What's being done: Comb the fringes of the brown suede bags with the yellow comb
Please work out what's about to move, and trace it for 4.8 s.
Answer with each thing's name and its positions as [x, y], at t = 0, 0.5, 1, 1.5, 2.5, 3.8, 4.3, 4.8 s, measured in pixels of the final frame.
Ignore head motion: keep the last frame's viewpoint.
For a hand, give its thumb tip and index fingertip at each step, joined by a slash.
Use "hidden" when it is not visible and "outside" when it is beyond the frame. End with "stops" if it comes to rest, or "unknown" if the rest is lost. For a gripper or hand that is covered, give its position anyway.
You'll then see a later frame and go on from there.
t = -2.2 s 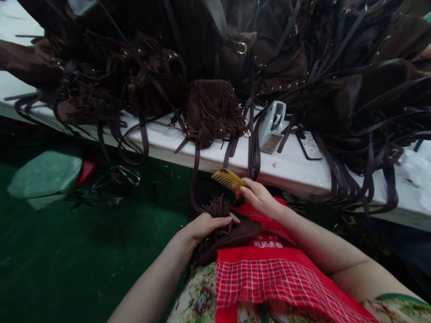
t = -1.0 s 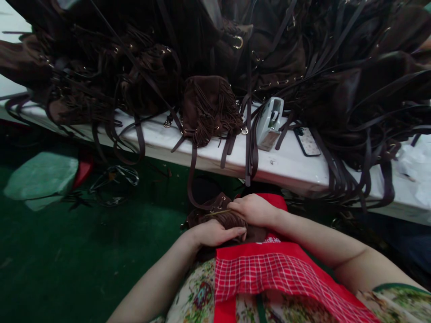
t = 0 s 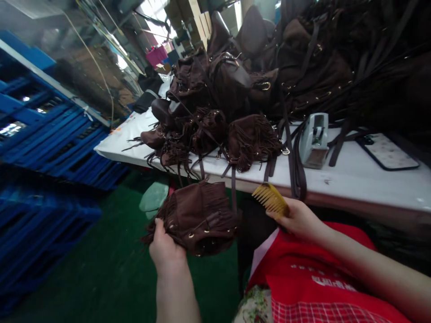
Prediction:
yellow wide-tooth comb: [272, 198] [267, 184] [262, 203] [274, 185] [265, 206] [264, 192] [259, 201] [258, 217]
brown suede fringed bag: [198, 218] [227, 219] [234, 227] [234, 230] [234, 232] [269, 253] stops
left hand: [160, 217]/[163, 218] [204, 210]/[201, 210] [208, 217]/[205, 213] [208, 219]/[206, 216] [207, 216]/[207, 213] [281, 245]/[287, 236] [271, 234]/[276, 228] [287, 240]/[291, 233]
right hand: [270, 215]/[266, 209] [261, 202]/[261, 196] [261, 216]/[262, 209] [264, 206]/[265, 194] [264, 235]/[263, 231] [273, 216]/[271, 210] [270, 208]/[270, 208] [270, 220]/[270, 219]

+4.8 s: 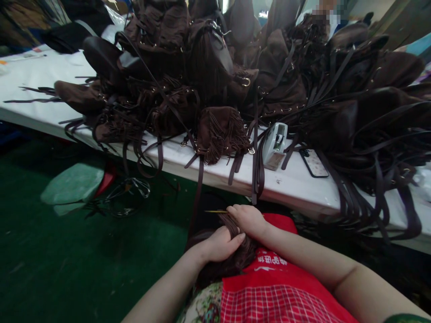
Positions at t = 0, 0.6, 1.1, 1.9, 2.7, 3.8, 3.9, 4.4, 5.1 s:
yellow wide-tooth comb: [219, 213] [214, 205] [224, 214] [219, 217] [232, 185] [242, 215] [243, 213] [232, 215] [237, 214]
brown suede fringed bag: [224, 249] [221, 242] [224, 249] [222, 248] [218, 235] [216, 239] stops
left hand: [245, 235]/[248, 227] [260, 268]/[259, 272] [226, 231]/[232, 225] [247, 249]/[253, 240] [215, 213]/[217, 212] [226, 221]/[228, 216] [228, 231]/[230, 220] [228, 230]/[237, 217] [232, 233]/[242, 223]
right hand: [230, 216]/[230, 214] [221, 210]/[225, 210] [238, 218]/[239, 221] [229, 219]/[230, 218] [233, 198]/[234, 199] [247, 240]/[241, 235] [247, 237]/[241, 232] [245, 231]/[241, 222] [249, 225]/[248, 226]

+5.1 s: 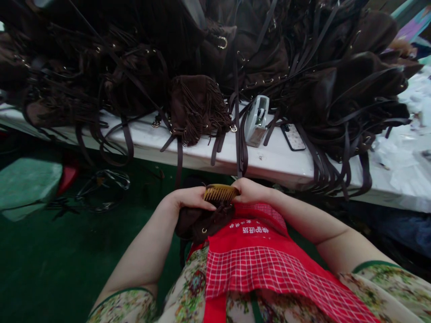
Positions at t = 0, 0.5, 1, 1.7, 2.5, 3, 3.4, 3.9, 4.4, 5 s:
yellow wide-tooth comb: [221, 193] [205, 174] [213, 190] [205, 196] [199, 197] [204, 191] [200, 211] [195, 206] [196, 200] [207, 207]
brown suede fringed bag: [204, 219] [205, 220] [199, 224] [196, 221] [196, 223] [196, 224] [193, 227] [193, 227] [193, 225] [194, 222]
left hand: [216, 211]/[226, 200] [220, 210]/[221, 215] [214, 208]/[216, 212] [207, 208]/[208, 214] [219, 213]/[212, 232] [214, 213]/[209, 231] [220, 219]/[213, 235] [225, 222]/[233, 216] unknown
right hand: [233, 201]/[232, 202] [217, 192]/[213, 187] [225, 208]/[225, 203] [217, 195]/[217, 195] [207, 198]/[213, 203] [214, 185]/[220, 196] [209, 209]/[215, 208] [203, 206]/[209, 205] [202, 201]/[209, 201] [214, 207]/[219, 207]

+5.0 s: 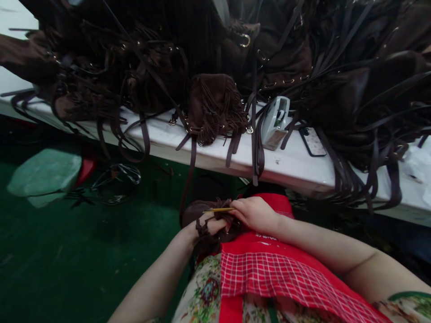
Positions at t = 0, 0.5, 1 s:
yellow wide-tooth comb: [222, 210] [223, 194] [238, 178]
brown suede fringed bag: [209, 225] [212, 222] [201, 213]
left hand: [230, 222]/[228, 231] [243, 241]/[240, 241] [191, 187]/[191, 201]
right hand: [230, 211]/[234, 211] [229, 197]/[234, 199] [236, 202]/[234, 183]

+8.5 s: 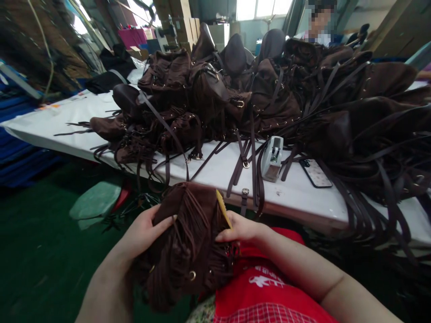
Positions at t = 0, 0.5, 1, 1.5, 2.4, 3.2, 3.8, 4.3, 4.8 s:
yellow wide-tooth comb: [223, 208] [231, 214] [242, 202] [221, 237] [233, 225] [203, 205] [200, 250] [237, 257] [214, 190]
brown suede fringed bag: [185, 244] [198, 278] [211, 276] [207, 278] [203, 273] [126, 239] [152, 231] [163, 218] [175, 224]
left hand: [175, 219]/[174, 208] [227, 223]/[228, 236] [236, 248]/[235, 249] [235, 259]/[235, 263] [217, 235]/[215, 235] [102, 206]/[110, 203] [127, 201]/[134, 197] [123, 198]/[128, 194] [144, 202]/[153, 196]
right hand: [215, 243]/[215, 238] [234, 256]/[232, 249] [241, 222]/[241, 208] [233, 240]/[234, 241] [241, 229]/[243, 234] [214, 216]/[217, 226] [211, 250]/[221, 248] [246, 242]/[235, 230] [204, 211]/[207, 190]

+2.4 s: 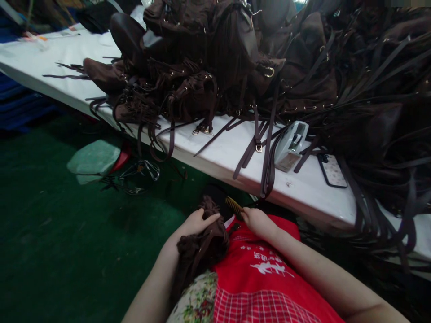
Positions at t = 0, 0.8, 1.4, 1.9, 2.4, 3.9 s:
yellow wide-tooth comb: [235, 206] [214, 183] [205, 228] [246, 243] [230, 168] [208, 207]
brown suede fringed bag: [201, 247] [124, 203] [155, 201] [168, 189] [181, 198] [199, 182]
left hand: [219, 214]/[216, 213] [96, 162]/[106, 161] [126, 161]/[135, 159] [121, 156]/[127, 153] [148, 166]/[158, 162] [172, 154]/[175, 152]
right hand: [242, 212]/[243, 217] [226, 197]/[227, 208] [218, 231]/[226, 229] [256, 230]/[248, 216] [216, 189]/[220, 167] [203, 242]/[208, 201]

